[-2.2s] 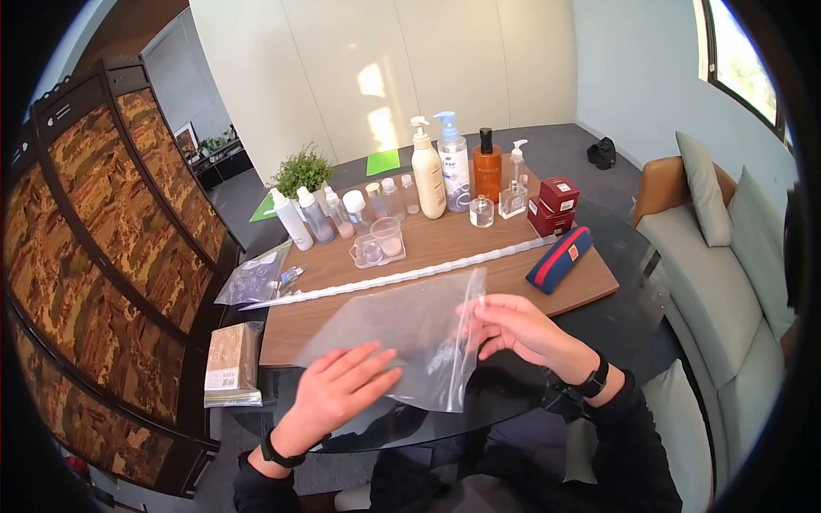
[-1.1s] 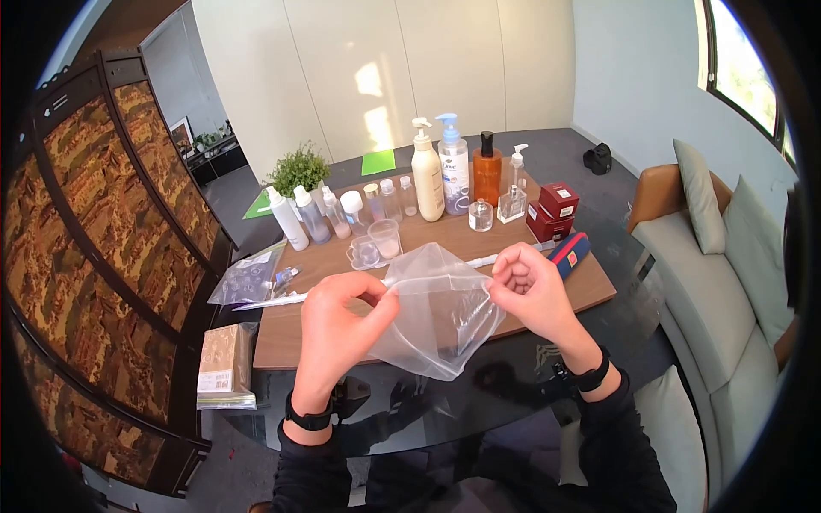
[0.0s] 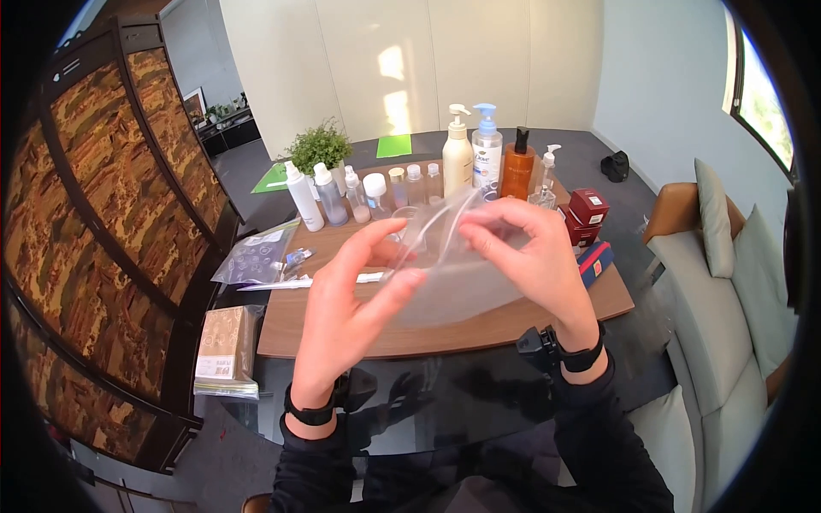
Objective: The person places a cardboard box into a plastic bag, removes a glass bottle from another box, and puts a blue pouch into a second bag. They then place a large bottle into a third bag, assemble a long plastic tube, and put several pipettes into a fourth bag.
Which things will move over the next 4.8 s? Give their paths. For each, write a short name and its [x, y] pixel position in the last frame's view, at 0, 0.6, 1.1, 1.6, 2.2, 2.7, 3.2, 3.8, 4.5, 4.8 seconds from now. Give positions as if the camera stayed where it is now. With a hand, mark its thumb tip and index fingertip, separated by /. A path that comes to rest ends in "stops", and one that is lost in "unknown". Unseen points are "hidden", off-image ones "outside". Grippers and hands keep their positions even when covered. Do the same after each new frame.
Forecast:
plain clear zip bag: [455, 267] [448, 303] [460, 278] [447, 281] [447, 291] [453, 291] [453, 286] [466, 282] stops
left hand: [412, 262]/[402, 230] [433, 273]/[419, 216] [448, 264]/[445, 238] [431, 264]/[431, 251] [435, 275]/[427, 270] [440, 275]/[436, 268] [438, 276]/[430, 273] [435, 280]/[430, 273] [429, 272]/[423, 268] [437, 280]/[433, 274]
right hand: [467, 238]/[465, 225] [469, 253]/[469, 238] [469, 256]/[464, 239] [451, 259]/[449, 250] [452, 267]/[452, 254] [462, 269]/[458, 261] [460, 274]/[458, 265] [468, 266]/[463, 258] [481, 256]/[475, 248] [477, 260]/[472, 252]

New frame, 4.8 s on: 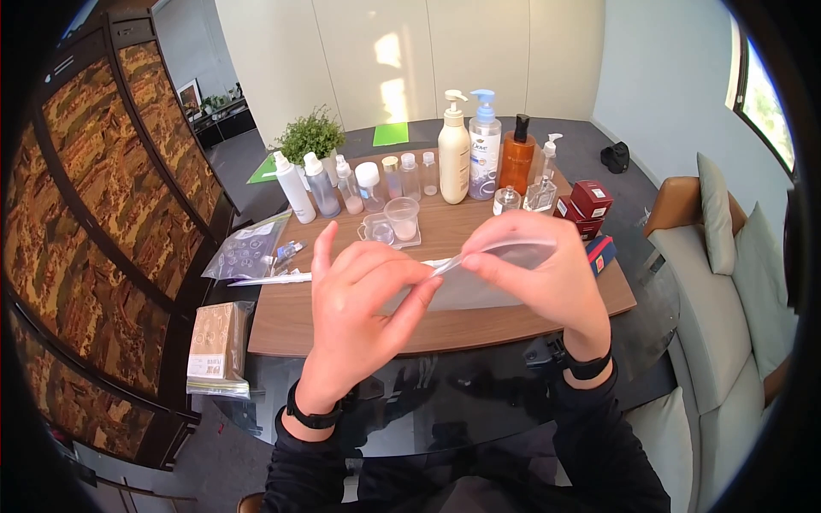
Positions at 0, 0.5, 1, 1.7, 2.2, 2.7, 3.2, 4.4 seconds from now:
plain clear zip bag: [468, 282] [485, 263] [503, 257] [514, 252] [563, 260] [336, 315] [299, 375] [299, 375]
printed zip bag with yellow-green seal: [219, 349] [219, 349] [219, 349] [219, 349] [219, 349] [219, 349] [222, 345] [400, 300]
brown cardboard box: [217, 340] [217, 340] [217, 340] [217, 340] [217, 340] [217, 340] [220, 335] [403, 285]
left hand: [428, 282]/[424, 276] [418, 282]/[414, 280] [423, 275]/[416, 275] [421, 279]/[401, 290] [483, 322]/[473, 294] [272, 316]/[275, 306] [234, 354]/[225, 338] [403, 340]/[366, 244]
right hand: [472, 263]/[468, 253] [523, 219]/[524, 213] [548, 200]/[550, 193] [573, 194]/[573, 189] [672, 215]/[658, 201] [567, 297]/[556, 280] [543, 327]/[530, 313] [428, 294]/[408, 280]

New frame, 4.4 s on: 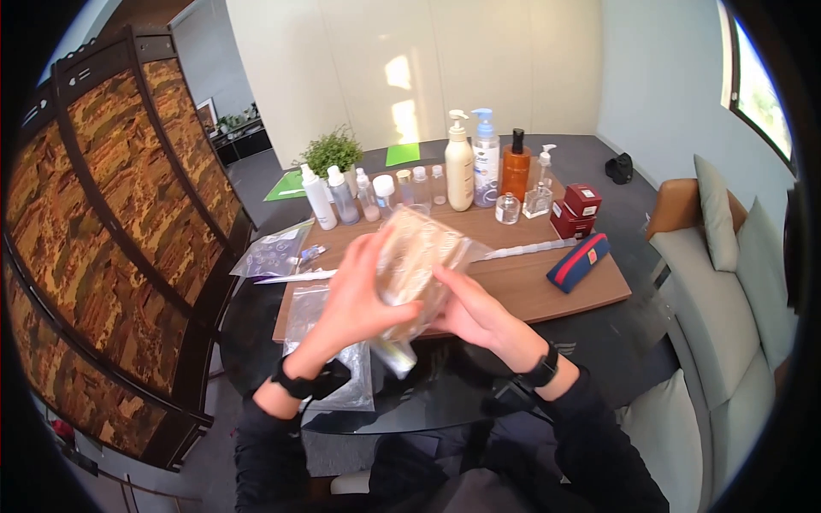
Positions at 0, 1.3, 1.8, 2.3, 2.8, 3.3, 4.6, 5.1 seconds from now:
plain clear zip bag: [327, 349] [246, 350] [244, 341] stops
printed zip bag with yellow-green seal: [413, 282] [504, 257] [507, 258] [485, 213] [482, 234] [443, 223] [435, 264] [441, 262]
brown cardboard box: [416, 269] [510, 245] [515, 246] [492, 201] [483, 223] [446, 213] [432, 260] [437, 257]
left hand: [416, 307]/[386, 228] [262, 352]/[245, 331] [285, 263]/[283, 254] [425, 207]/[411, 197] [445, 232]/[437, 256] [427, 203]/[430, 219] [447, 224]/[427, 247] [431, 215]/[424, 238]
right hand: [435, 268]/[419, 263] [541, 238]/[510, 240] [547, 237]/[515, 237] [518, 200]/[496, 194] [511, 223]/[489, 214] [493, 226]/[455, 252] [438, 249]/[444, 254] [448, 228]/[448, 239]

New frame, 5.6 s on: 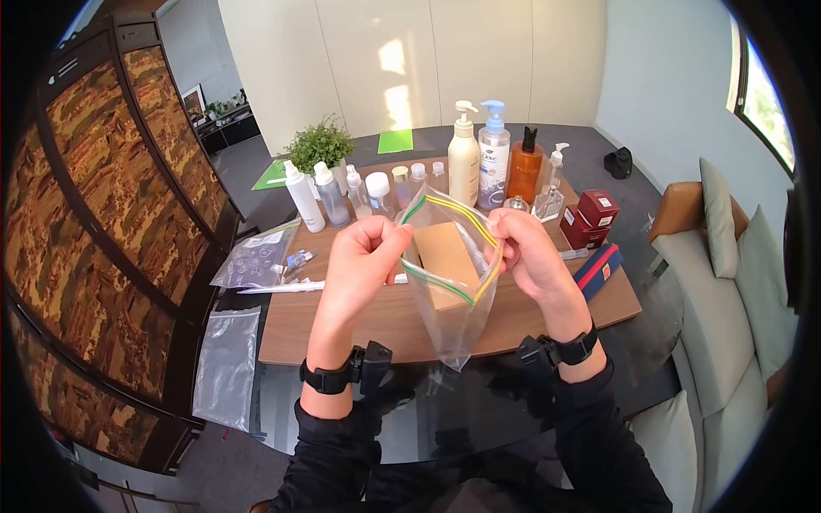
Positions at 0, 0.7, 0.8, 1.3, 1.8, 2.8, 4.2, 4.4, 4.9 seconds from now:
printed zip bag with yellow-green seal: [450, 276] [475, 299] [476, 297] [497, 273] [486, 245] [483, 233] [461, 181] [460, 189] [475, 219]
brown cardboard box: [446, 264] [475, 294] [475, 292] [503, 270] [495, 241] [491, 233] [445, 182] [444, 193] [461, 222]
left hand: [408, 227]/[392, 256] [454, 293]/[430, 250] [463, 298]/[438, 252] [470, 285]/[457, 232] [464, 258]/[432, 204] [453, 248]/[403, 183] [373, 209]/[363, 180] [373, 207]/[363, 181] [394, 208]/[376, 182]
right hand: [493, 225]/[492, 240] [459, 250]/[460, 262] [455, 250]/[460, 265] [455, 259]/[463, 267] [513, 218]/[513, 204] [575, 169]/[576, 179] [588, 183]/[584, 173] [583, 190]/[575, 162] [568, 176]/[559, 168]

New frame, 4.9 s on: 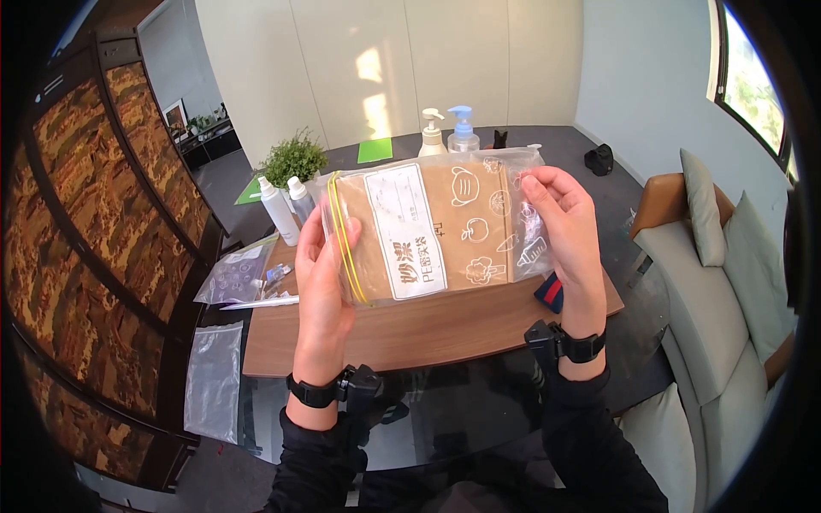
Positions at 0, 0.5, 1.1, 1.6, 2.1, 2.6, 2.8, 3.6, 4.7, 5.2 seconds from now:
printed zip bag with yellow-green seal: [434, 227] [563, 202] [638, 151] [654, 154] [508, 266] [240, 292] [192, 338] [211, 372] stops
brown cardboard box: [421, 231] [399, 229] [426, 316] [424, 321] [420, 328] stops
left hand: [351, 220]/[338, 196] [327, 216]/[321, 195] [386, 298]/[375, 285] [383, 319]/[373, 297] [398, 355]/[362, 269] [210, 343]/[185, 323] [181, 378]/[157, 365] [207, 396]/[176, 384] [237, 329]/[225, 319] [392, 352]/[396, 278]
right hand: [529, 177]/[520, 170] [652, 168]/[642, 164] [713, 203]/[703, 192] [724, 212]/[709, 193] [614, 185]/[601, 179] [553, 229]/[540, 212] [577, 220]/[560, 205] [583, 214]/[563, 207] [561, 208]/[545, 204] [550, 220]/[536, 212]

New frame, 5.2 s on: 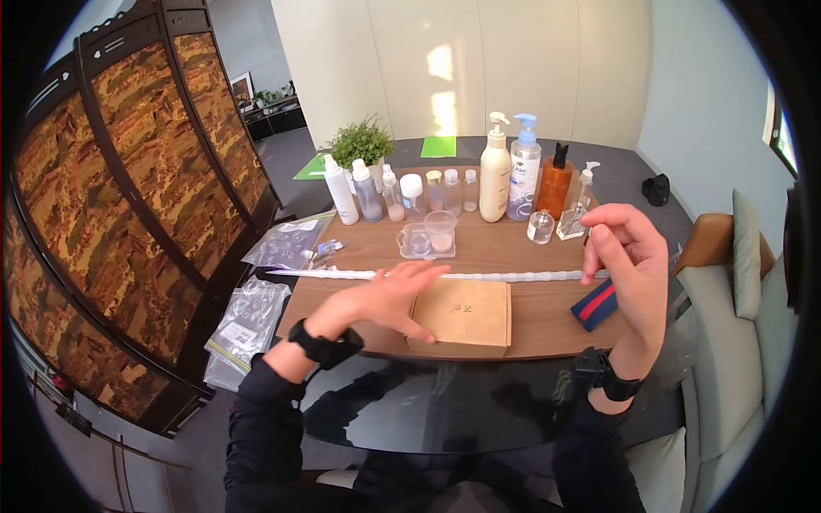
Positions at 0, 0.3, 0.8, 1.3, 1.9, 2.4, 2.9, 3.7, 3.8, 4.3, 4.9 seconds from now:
brown cardboard box: [460, 315] [461, 317] [458, 330] [456, 333] [460, 336] [469, 339] [468, 347] [482, 329] [482, 330] [473, 337] [470, 352]
left hand: [426, 338]/[444, 268] [442, 353]/[474, 284] [440, 359]/[475, 296] [437, 367]/[464, 303] [441, 385]/[463, 322] [446, 375]/[469, 300] [443, 350]/[452, 277] [452, 337]/[460, 292] [451, 337]/[459, 297] [435, 347]/[440, 341] [430, 389]/[433, 376]
right hand: [594, 231]/[581, 222] [568, 251]/[559, 236] [494, 366]/[486, 327] [498, 362]/[472, 329] [503, 360]/[478, 340] [491, 363]/[518, 294] [501, 356]/[511, 295] [503, 357]/[516, 301] [503, 357]/[516, 302] [525, 371]/[512, 301] [490, 338]/[482, 291]

